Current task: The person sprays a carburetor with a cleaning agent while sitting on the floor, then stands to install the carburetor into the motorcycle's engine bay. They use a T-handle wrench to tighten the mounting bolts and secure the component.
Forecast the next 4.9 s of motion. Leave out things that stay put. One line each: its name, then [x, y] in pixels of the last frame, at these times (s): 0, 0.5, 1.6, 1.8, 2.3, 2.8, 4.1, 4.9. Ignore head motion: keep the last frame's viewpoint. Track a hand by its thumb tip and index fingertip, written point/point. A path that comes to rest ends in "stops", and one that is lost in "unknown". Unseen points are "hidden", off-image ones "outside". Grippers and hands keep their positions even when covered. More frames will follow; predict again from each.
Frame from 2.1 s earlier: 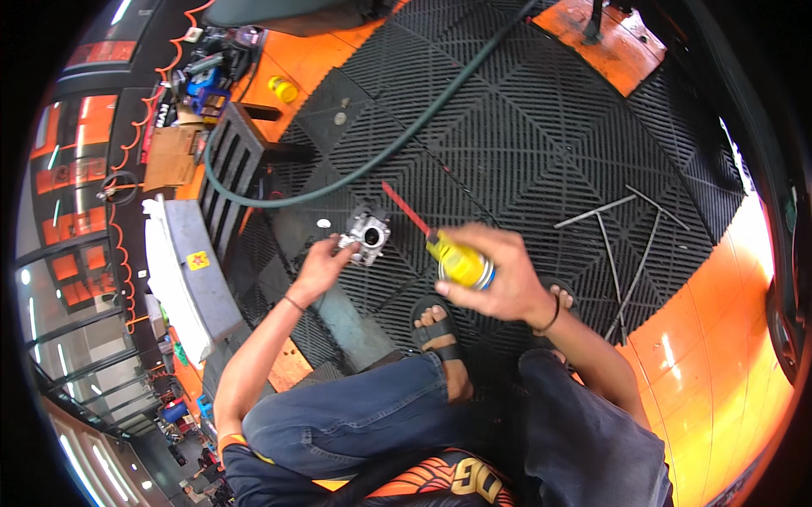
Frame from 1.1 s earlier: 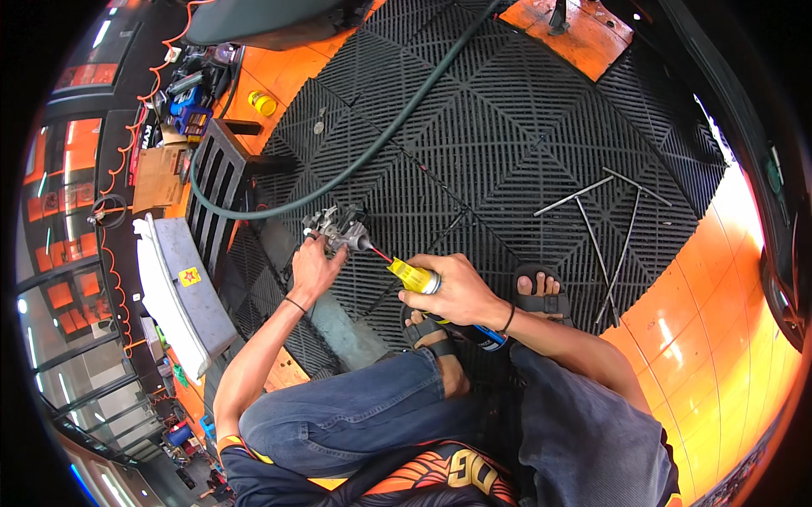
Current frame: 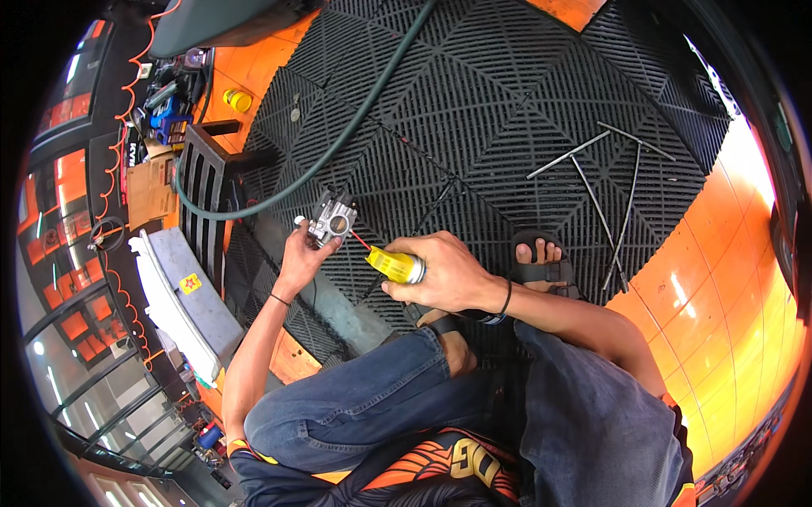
silver metal carburetor: [332, 218] [339, 226] [348, 227] [344, 225] [336, 227] [335, 222] [354, 232] [348, 222]
spray can with yellow nozzle and red straw: [429, 280] [435, 279] [439, 287] [439, 287] [440, 291] [431, 283] [422, 281] [413, 273]
left hand: [338, 239]/[319, 235] [346, 248]/[329, 238] [342, 243]/[330, 236] [340, 240]/[328, 234] [330, 243]/[322, 227] [324, 236]/[329, 227] [338, 242]/[348, 238] [346, 235]/[327, 239]

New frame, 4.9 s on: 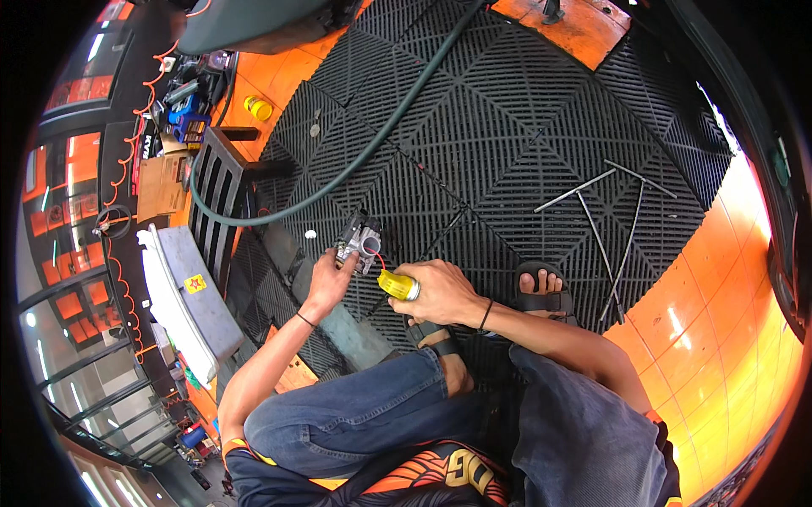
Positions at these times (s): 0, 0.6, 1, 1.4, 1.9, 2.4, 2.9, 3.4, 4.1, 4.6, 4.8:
silver metal carburetor: [360, 241] [362, 239] [362, 239] [362, 238] [361, 240] [346, 238] [351, 234] [351, 238] [374, 243] [384, 247] [384, 252]
spray can with yellow nozzle and red straw: [421, 295] [422, 295] [423, 294] [423, 297] [428, 297] [438, 302] [447, 304] [446, 302] [468, 198] stops
left hand: [357, 253]/[338, 256] [355, 250]/[342, 259] [355, 250]/[342, 257] [355, 250]/[340, 255] [351, 249]/[345, 251] [333, 248]/[342, 245] [346, 249]/[330, 252] [347, 254]/[332, 251] [364, 258]/[356, 248] [372, 266]/[362, 254] [373, 274]/[364, 257]
right hand: [395, 303]/[399, 286] [396, 303]/[400, 285] [396, 304]/[401, 284] [396, 305]/[399, 286] [397, 305]/[397, 286] [397, 311]/[396, 280] [401, 302]/[406, 278] [403, 300]/[407, 276] [443, 257]/[467, 217] [400, 321]/[405, 314] [389, 321]/[399, 318]

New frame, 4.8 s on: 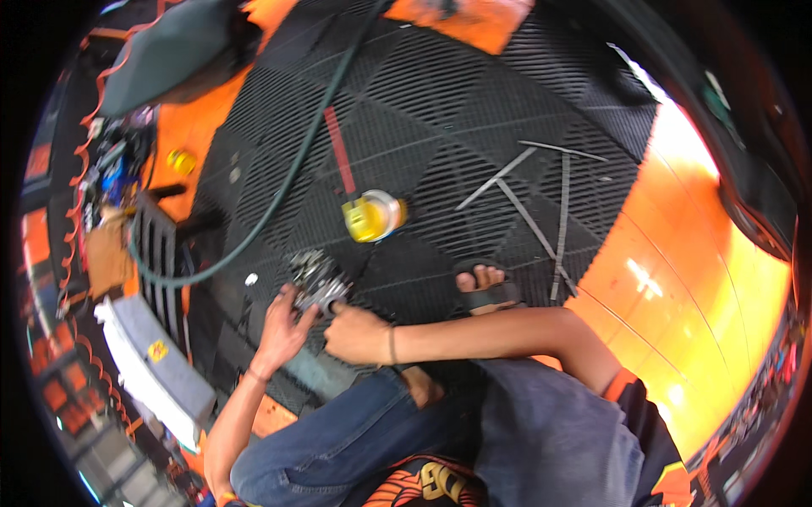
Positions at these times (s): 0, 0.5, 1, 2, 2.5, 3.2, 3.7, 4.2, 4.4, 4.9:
silver metal carburetor: [321, 283] [322, 282] [324, 284] [324, 292] [332, 295] [337, 298] [343, 299] [343, 300] [339, 296] [321, 283]
left hand: [314, 307]/[303, 292] [316, 307]/[305, 289] [316, 305]/[304, 293] [320, 313]/[309, 297] [328, 316]/[314, 306] [331, 320]/[314, 311] [336, 321]/[319, 313] [337, 322]/[319, 311] [335, 319]/[318, 309] [329, 308]/[314, 302]
right hand: [342, 349]/[350, 344] [334, 359]/[338, 348] [350, 357]/[350, 348] [343, 363]/[343, 350] [355, 360]/[351, 353] [364, 362]/[368, 358] [366, 362]/[372, 357] [358, 365]/[362, 355] [353, 363]/[361, 354] [345, 260]/[343, 280]

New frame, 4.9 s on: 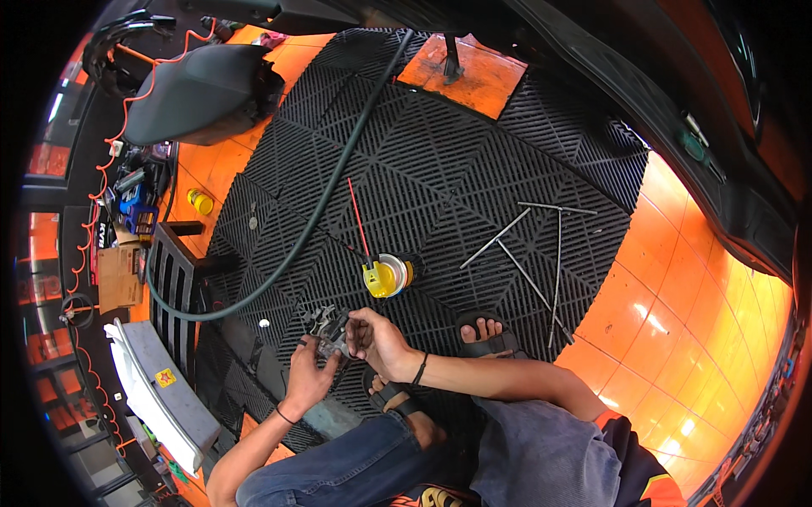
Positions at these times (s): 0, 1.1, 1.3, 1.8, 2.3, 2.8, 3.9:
silver metal carburetor: [330, 332] [331, 330] [330, 331] [322, 326] [315, 322] [303, 317] [303, 320]
spray can with yellow nozzle and red straw: [392, 274] [392, 274] [392, 274] [392, 274] [400, 294] [389, 364] [384, 370]
left hand: [337, 355]/[323, 350] [335, 355]/[322, 348] [338, 355]/[324, 348] [313, 337]/[312, 342] [306, 333]/[314, 330] [295, 330]/[302, 328] [294, 333]/[301, 328]
right hand: [354, 312]/[351, 330] [353, 324]/[353, 353] [359, 310]/[356, 336] [408, 313]/[403, 291] [377, 311]/[375, 272] [363, 379]/[356, 354] [354, 381]/[349, 360]

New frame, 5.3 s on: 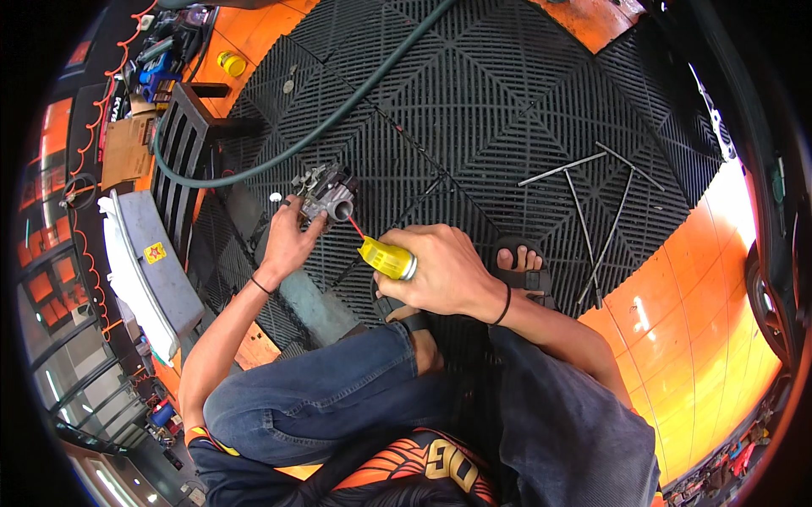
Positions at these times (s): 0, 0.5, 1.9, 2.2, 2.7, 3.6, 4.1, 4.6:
right hand: [385, 278]/[388, 251] [381, 262]/[388, 250] [368, 261]/[373, 244] [369, 258]/[376, 239] [369, 260]/[376, 240] [376, 270]/[377, 248] stops

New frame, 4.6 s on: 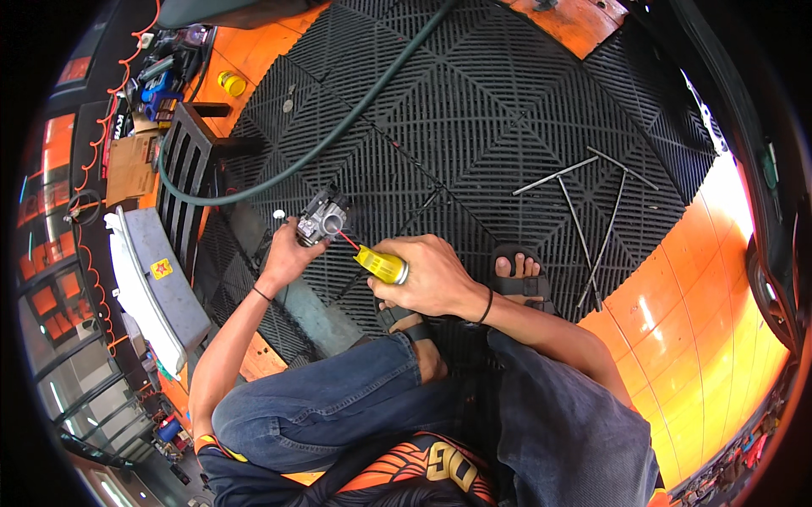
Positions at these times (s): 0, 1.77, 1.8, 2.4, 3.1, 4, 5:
silver metal carburetor: [324, 217] [300, 205] [300, 205] [302, 208] [297, 204] stops
spray can with yellow nozzle and red straw: [414, 280] [418, 277] [419, 277] [422, 278] [426, 293] [421, 282] [421, 281]
left hand: [325, 243]/[303, 233] [266, 195]/[288, 198] [266, 195]/[288, 198] [262, 199]/[288, 203] [258, 201]/[282, 212] [253, 199]/[277, 216] [255, 200]/[277, 216]
right hand: [378, 281]/[378, 262] [382, 277]/[384, 256] [381, 277]/[383, 256] [383, 275]/[384, 254] [387, 266]/[392, 256] [382, 274]/[386, 260] [386, 276]/[386, 258]

